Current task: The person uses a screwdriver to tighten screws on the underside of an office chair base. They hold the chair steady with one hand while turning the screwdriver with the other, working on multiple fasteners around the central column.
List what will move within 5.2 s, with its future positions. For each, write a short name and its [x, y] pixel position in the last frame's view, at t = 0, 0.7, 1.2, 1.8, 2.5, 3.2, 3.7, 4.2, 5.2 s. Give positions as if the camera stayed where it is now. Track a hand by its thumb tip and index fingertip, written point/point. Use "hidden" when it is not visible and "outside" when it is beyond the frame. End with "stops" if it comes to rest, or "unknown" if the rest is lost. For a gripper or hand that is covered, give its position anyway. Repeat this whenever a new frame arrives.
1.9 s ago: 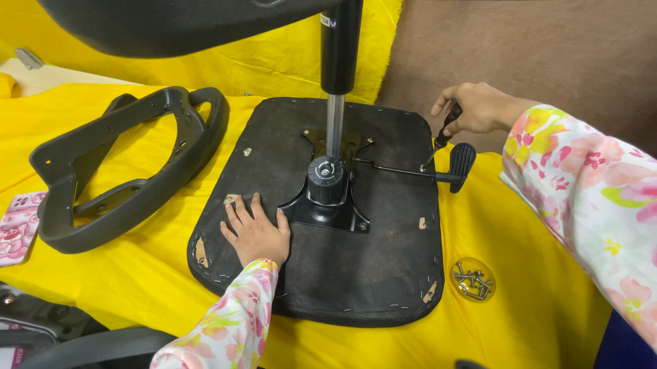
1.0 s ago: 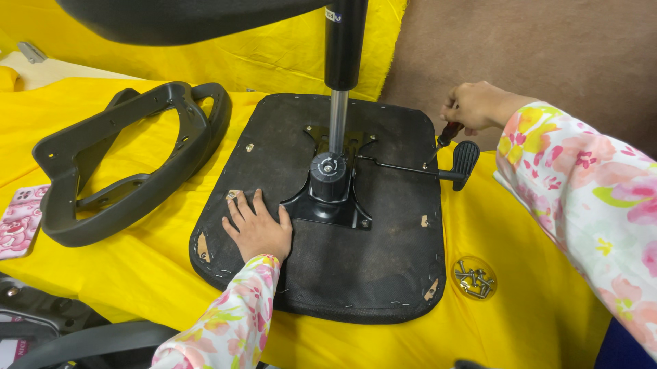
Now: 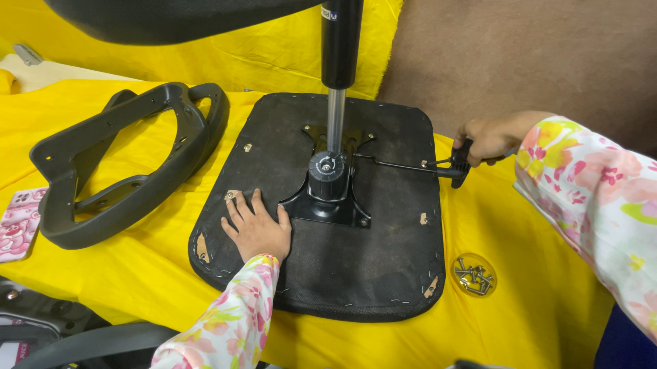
screwdriver with black and red handle: [457, 159] [425, 123] [410, 137] [408, 143] [409, 147] [407, 114] [446, 169] [508, 227] [456, 217]
left hand: [280, 208]/[253, 191] [278, 207]/[252, 189] [279, 206]/[253, 188] [282, 203]/[255, 185] [281, 203]/[255, 186] [279, 204]/[253, 187] [276, 201]/[250, 184] [274, 200]/[249, 184] [298, 219]/[263, 185]
right hand: [475, 165]/[461, 152] [422, 155]/[432, 152] [419, 162]/[427, 158] [419, 163]/[426, 157] [415, 165]/[426, 158] [409, 139]/[415, 135] [428, 191]/[434, 195] [480, 239]/[485, 243] [434, 226]/[435, 236]

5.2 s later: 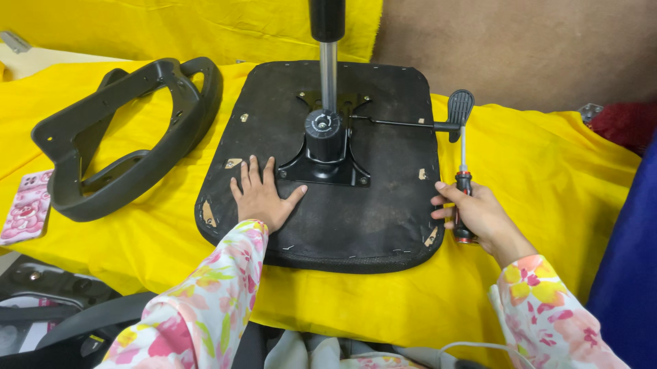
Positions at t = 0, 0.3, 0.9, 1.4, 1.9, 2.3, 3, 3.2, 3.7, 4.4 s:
screwdriver with black and red handle: [463, 176] [416, 189] [392, 191] [393, 194] [430, 151] [423, 50] [387, 63] stops
left hand: [305, 189]/[268, 158] [302, 188]/[271, 159] [293, 151]/[268, 143] [299, 148]/[275, 136] [280, 135]/[261, 134] [285, 146]/[260, 134] stops
right hand: [441, 186]/[442, 197] [398, 204]/[408, 209] [387, 209]/[399, 206] [388, 213]/[399, 211] [427, 168]/[424, 171] [439, 60]/[439, 45] [392, 59]/[397, 43] [390, 57]/[396, 43] [391, 57]/[397, 45] [387, 59]/[392, 48]

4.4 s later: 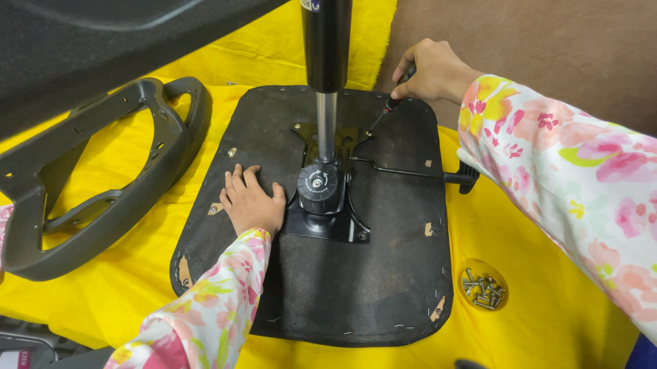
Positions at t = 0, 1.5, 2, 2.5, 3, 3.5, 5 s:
right hand: [396, 97]/[402, 83] [394, 89]/[392, 68] [384, 88]/[385, 71] [388, 88]/[389, 75] [389, 80]/[397, 73] [381, 83]/[392, 76] [389, 91]/[386, 75]

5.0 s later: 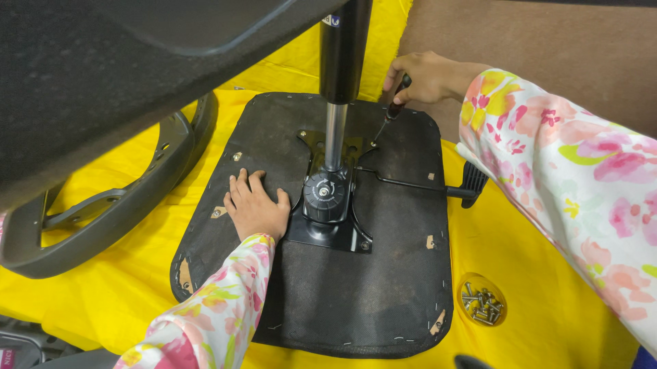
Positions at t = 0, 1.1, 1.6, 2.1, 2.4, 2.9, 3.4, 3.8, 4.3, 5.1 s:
right hand: [396, 102]/[393, 85] [399, 103]/[393, 88] [396, 100]/[391, 87] [394, 100]/[393, 89] [390, 94]/[402, 88] [393, 97]/[401, 92] [396, 107]/[392, 89] [397, 105]/[392, 89] [383, 99]/[384, 91] [387, 109]/[384, 91]

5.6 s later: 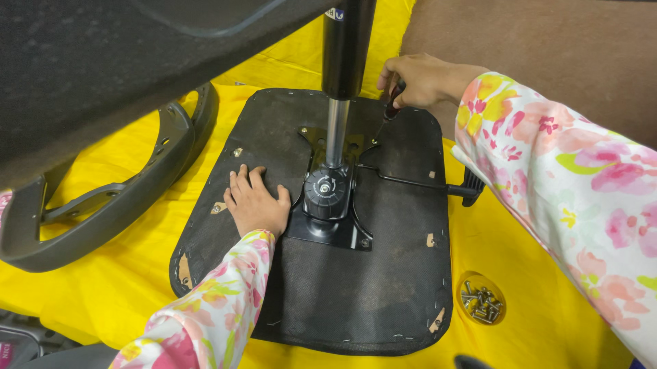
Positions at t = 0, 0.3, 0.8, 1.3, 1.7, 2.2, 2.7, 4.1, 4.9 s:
right hand: [394, 105]/[384, 84] [395, 92]/[404, 81] [396, 88]/[410, 86] [392, 90]/[404, 84] [386, 101]/[385, 79] [392, 103]/[385, 83] [392, 99]/[389, 83] [392, 103]/[391, 84] [393, 88]/[402, 88]

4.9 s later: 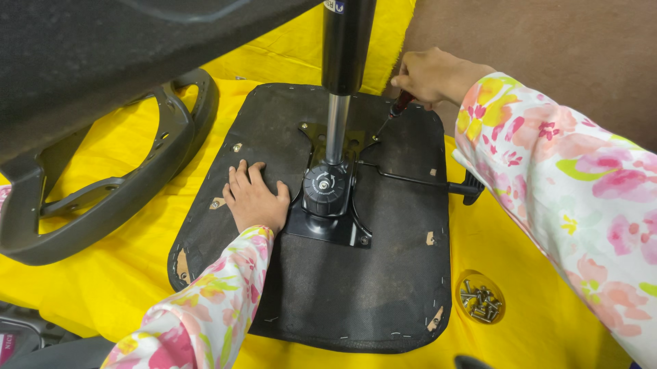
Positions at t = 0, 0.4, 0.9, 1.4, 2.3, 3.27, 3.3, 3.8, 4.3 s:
right hand: [397, 84]/[406, 85] [379, 91]/[391, 74] [394, 101]/[389, 81] [395, 100]/[389, 80] [391, 84]/[405, 77] [398, 98]/[404, 84] [395, 96]/[406, 82] [399, 98]/[401, 83] [400, 104]/[391, 85]

